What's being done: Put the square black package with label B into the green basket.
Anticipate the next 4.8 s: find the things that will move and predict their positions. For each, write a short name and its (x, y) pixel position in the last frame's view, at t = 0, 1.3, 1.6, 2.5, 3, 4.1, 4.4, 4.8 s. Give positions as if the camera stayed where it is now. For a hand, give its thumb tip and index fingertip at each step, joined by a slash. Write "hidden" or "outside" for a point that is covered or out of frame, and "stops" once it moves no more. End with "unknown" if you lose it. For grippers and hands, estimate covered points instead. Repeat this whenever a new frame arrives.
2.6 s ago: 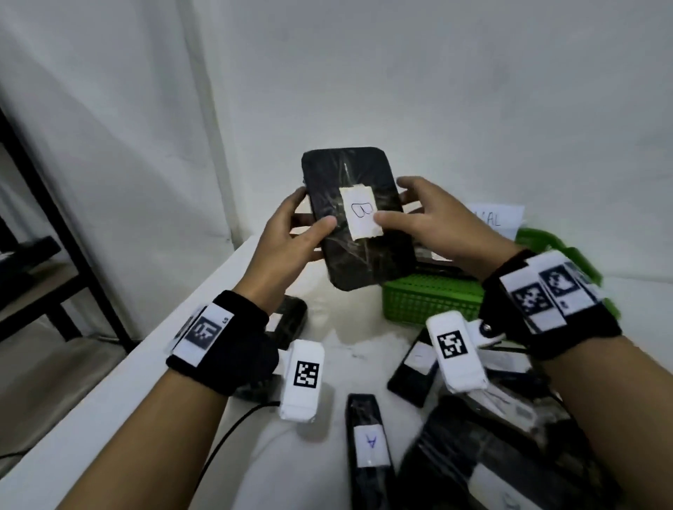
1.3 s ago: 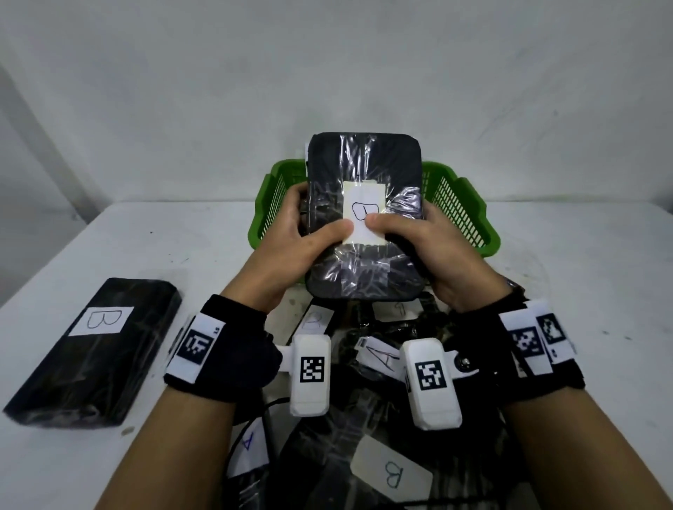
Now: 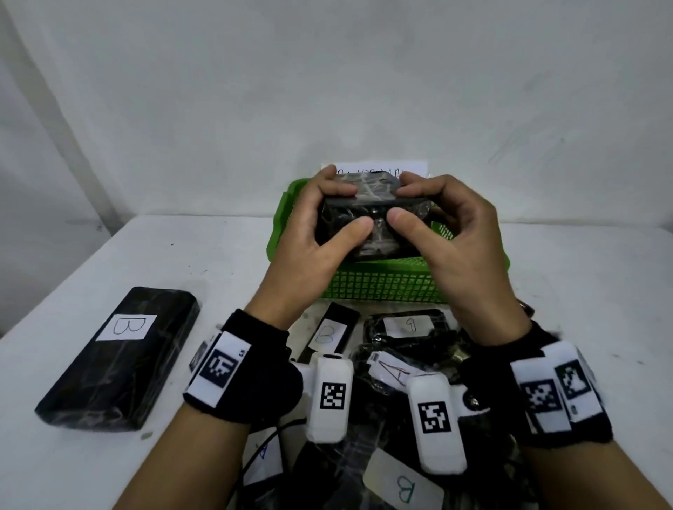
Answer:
square black package with label B: (376, 213) (373, 225) (376, 201) (394, 199) (396, 219) (403, 227) (395, 230) (368, 195)
left hand: (371, 220)/(360, 194) (363, 231)/(331, 194) (363, 227)/(326, 163) (330, 185)/(338, 177) (370, 245)/(340, 189) (393, 236)/(372, 176) (381, 240)/(369, 180) (343, 180)/(359, 162)
right hand: (393, 212)/(400, 197) (381, 232)/(397, 207) (385, 230)/(415, 175) (402, 248)/(416, 193) (404, 215)/(438, 175) (413, 237)/(407, 193) (399, 240)/(400, 198) (374, 265)/(394, 157)

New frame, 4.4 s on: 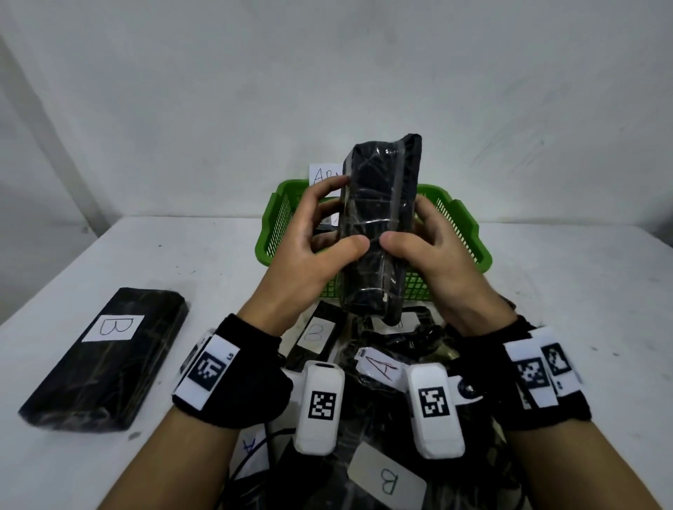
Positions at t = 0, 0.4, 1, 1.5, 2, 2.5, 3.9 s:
square black package with label B: (379, 227) (351, 193) (373, 210) (356, 225) (340, 203) (375, 221) (340, 188)
left hand: (365, 237)/(353, 179) (325, 178)/(342, 161) (353, 223)/(336, 160) (334, 234)/(328, 183) (326, 223)/(315, 187) (357, 260)/(344, 196) (315, 191)/(305, 172)
right hand: (382, 237)/(384, 196) (357, 260)/(376, 156) (373, 222)/(397, 137) (351, 244)/(370, 168) (376, 205)/(380, 177) (377, 247)/(370, 202) (347, 260)/(356, 169)

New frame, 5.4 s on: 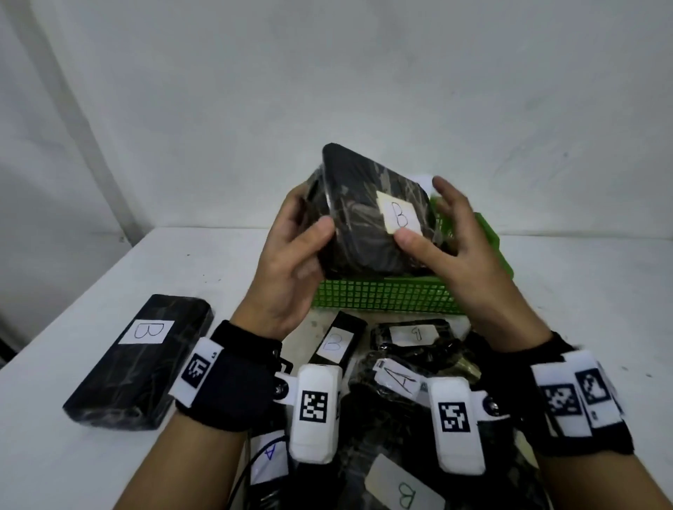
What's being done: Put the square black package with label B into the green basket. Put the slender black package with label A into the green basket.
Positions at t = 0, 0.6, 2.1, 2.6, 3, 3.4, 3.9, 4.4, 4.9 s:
square black package with label B: (376, 213) (380, 219) (203, 349) (207, 341) stops
slender black package with label A: (269, 461) (269, 461) (269, 461) (267, 464) (241, 448) (340, 265) (393, 239) (393, 249) (389, 244)
left hand: (344, 216)/(335, 184) (369, 219)/(352, 182) (161, 346)/(159, 328) (251, 450)/(296, 387) (234, 443)/(237, 378) (335, 275)/(309, 242) (380, 238)/(375, 224) (381, 242)/(373, 242) (378, 236)/(372, 229)
right hand: (401, 229)/(434, 171) (403, 240)/(418, 199) (208, 318)/(238, 281) (279, 352)/(297, 366) (264, 339)/(275, 348) (372, 266)/(363, 264) (401, 234)/(407, 230) (402, 246)/(410, 243) (398, 236)/(411, 236)

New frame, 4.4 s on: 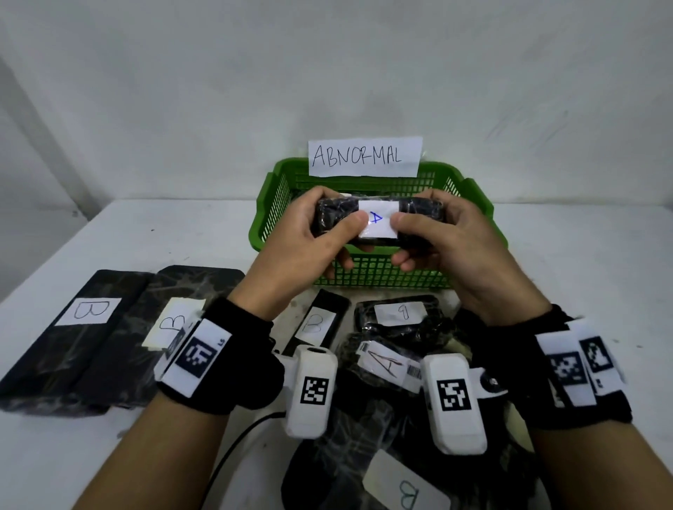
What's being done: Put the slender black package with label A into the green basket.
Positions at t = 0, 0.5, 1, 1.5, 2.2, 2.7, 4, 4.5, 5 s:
slender black package with label A: (379, 220) (374, 214) (369, 214) (375, 218) (379, 207) (382, 218) (381, 215) (387, 211) (363, 210)
left hand: (365, 212)/(355, 212) (361, 205)/(353, 197) (354, 209)/(353, 198) (359, 218)/(352, 200) (351, 211)/(345, 184) (357, 214)/(345, 198) (356, 221)/(358, 195) (383, 228)/(386, 187) (335, 200)/(345, 187)
right hand: (389, 217)/(397, 213) (385, 205)/(399, 205) (394, 207)/(382, 212) (379, 215)/(386, 204) (386, 211)/(395, 195) (385, 216)/(407, 208) (391, 213)/(401, 188) (389, 208)/(383, 184) (383, 226)/(365, 181)

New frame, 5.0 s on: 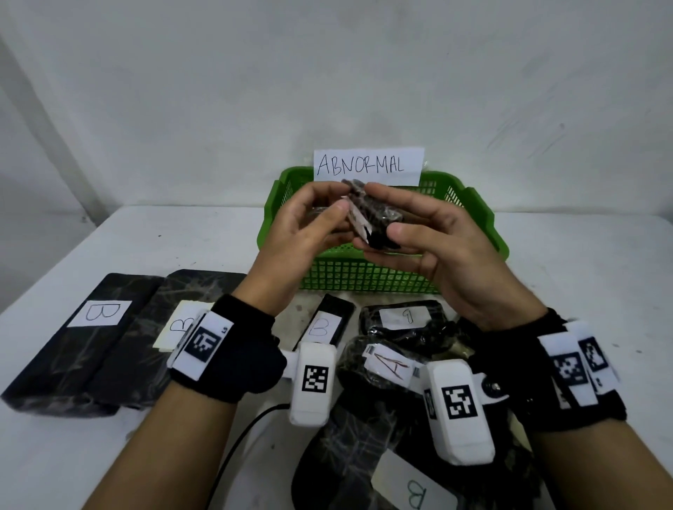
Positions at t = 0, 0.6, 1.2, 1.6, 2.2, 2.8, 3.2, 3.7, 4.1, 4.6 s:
slender black package with label A: (371, 216) (355, 202) (397, 229) (387, 220) (383, 217) (387, 199) (409, 218) (400, 220) (380, 214) (373, 215)
left hand: (343, 206)/(352, 193) (344, 205)/(342, 182) (385, 250)/(386, 199) (385, 244)/(379, 197) (380, 236)/(377, 198) (357, 192)/(365, 192) (397, 262)/(395, 217) (395, 248)/(389, 212) (372, 231)/(368, 193) (351, 218)/(363, 195)
right hand: (390, 231)/(373, 188) (357, 255)/(354, 209) (391, 217)/(395, 207) (384, 219)/(391, 194) (398, 213)/(381, 194) (383, 247)/(395, 151) (401, 211)/(410, 178) (390, 222)/(400, 183) (384, 219)/(367, 187) (372, 241)/(375, 210)

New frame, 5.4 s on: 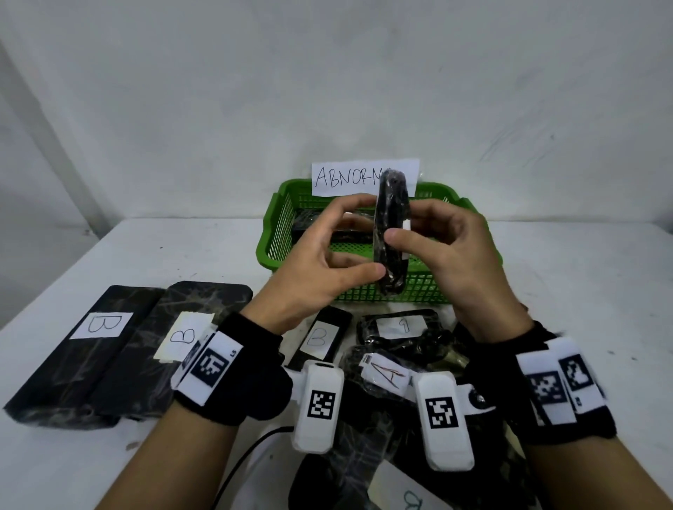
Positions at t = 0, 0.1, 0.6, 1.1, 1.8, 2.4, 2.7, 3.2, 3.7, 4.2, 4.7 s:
slender black package with label A: (392, 231) (391, 232) (375, 229) (393, 231) (359, 227) (364, 212) (394, 221) (392, 224) (389, 226) (396, 186) (404, 222)
left hand: (384, 270)/(377, 201) (380, 271)/(375, 198) (346, 215)/(364, 199) (340, 211)/(385, 201) (319, 228)/(331, 198) (323, 184)/(343, 161) (370, 191)/(382, 159) (378, 205)/(378, 177) (382, 201)/(372, 172) (322, 153)/(327, 163) (308, 168)/(315, 172)
right hand: (384, 233)/(389, 211) (383, 233)/(392, 210) (365, 255)/(368, 203) (391, 230)/(394, 219) (377, 245)/(376, 218) (370, 213)/(377, 212) (392, 227)/(401, 219) (391, 230)/(389, 228) (385, 231)/(384, 231) (394, 184)/(404, 191) (406, 215)/(410, 217)

